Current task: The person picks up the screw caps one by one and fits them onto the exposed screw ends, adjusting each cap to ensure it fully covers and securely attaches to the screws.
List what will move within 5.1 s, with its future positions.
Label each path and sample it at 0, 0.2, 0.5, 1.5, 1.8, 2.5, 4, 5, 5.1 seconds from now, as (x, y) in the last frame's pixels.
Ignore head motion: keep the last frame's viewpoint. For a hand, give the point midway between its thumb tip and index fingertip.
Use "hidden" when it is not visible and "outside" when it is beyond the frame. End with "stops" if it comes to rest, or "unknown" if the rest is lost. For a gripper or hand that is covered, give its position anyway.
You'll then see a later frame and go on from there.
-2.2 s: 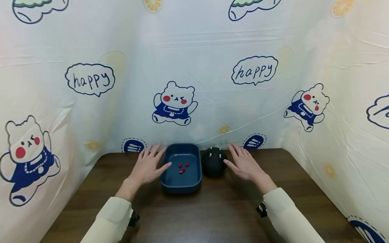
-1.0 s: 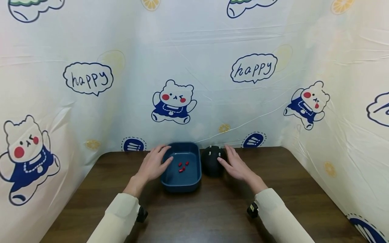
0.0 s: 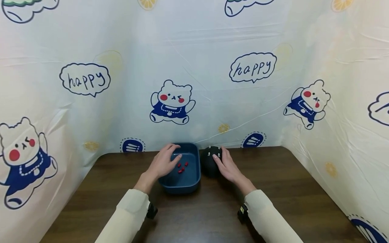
small red screw cap: (183, 169) (183, 169) (183, 169) (183, 169) (183, 169) hidden (187, 164) (191, 156) (191, 155)
left hand: (176, 152) (178, 152) (179, 152) (179, 160) (179, 163) (180, 167) (182, 165) (187, 156) (187, 155)

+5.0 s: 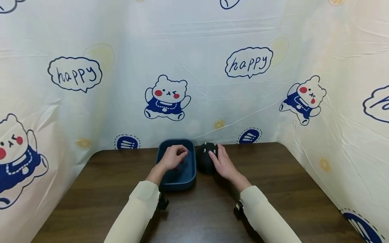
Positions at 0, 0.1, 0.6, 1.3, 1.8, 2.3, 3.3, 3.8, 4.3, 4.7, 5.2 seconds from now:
small red screw cap: (186, 153) (187, 152) (187, 151) (190, 148) (191, 145) (192, 143) (198, 140) (202, 139) (206, 139) (208, 139) (211, 139)
left hand: (182, 153) (182, 152) (183, 151) (186, 147) (187, 144) (188, 143) (194, 140) (199, 140) (202, 140) (204, 140) (206, 139)

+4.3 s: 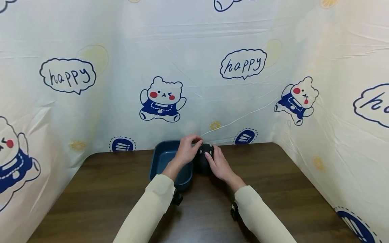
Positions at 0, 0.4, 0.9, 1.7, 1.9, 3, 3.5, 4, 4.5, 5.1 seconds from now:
left hand: (198, 141) (199, 141) (202, 141) (205, 141) stops

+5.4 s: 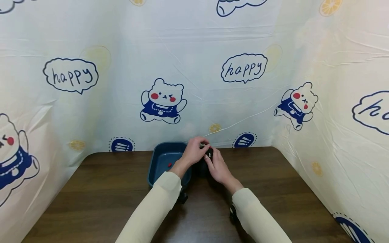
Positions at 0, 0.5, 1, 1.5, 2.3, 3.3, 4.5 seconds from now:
left hand: (204, 145) (201, 146) (198, 148) (193, 149) (183, 152) (175, 160) (169, 171)

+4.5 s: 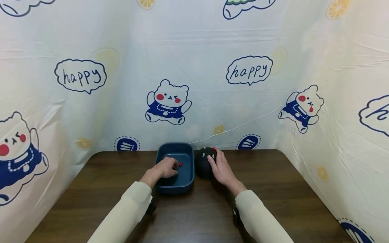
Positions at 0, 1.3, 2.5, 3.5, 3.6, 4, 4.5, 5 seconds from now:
small red screw cap: hidden hidden (183, 169) (187, 161) (187, 160) (188, 158) (190, 158) (193, 155)
left hand: (173, 172) (171, 173) (178, 167) (182, 160) (183, 159) (183, 158) (185, 157) (187, 154)

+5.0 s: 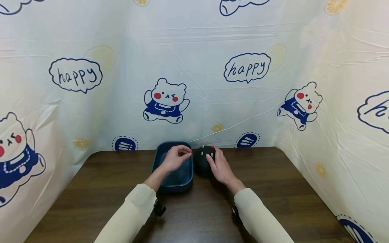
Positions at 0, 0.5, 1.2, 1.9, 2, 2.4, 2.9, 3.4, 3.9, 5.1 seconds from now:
small red screw cap: (191, 154) (195, 151) (198, 149) (201, 147) (202, 147) (203, 147) (207, 147) (209, 148) (210, 149) (212, 152)
left hand: (186, 153) (190, 150) (193, 149) (197, 147) (197, 147) (199, 146) (202, 146) (204, 148) (205, 148) (208, 151)

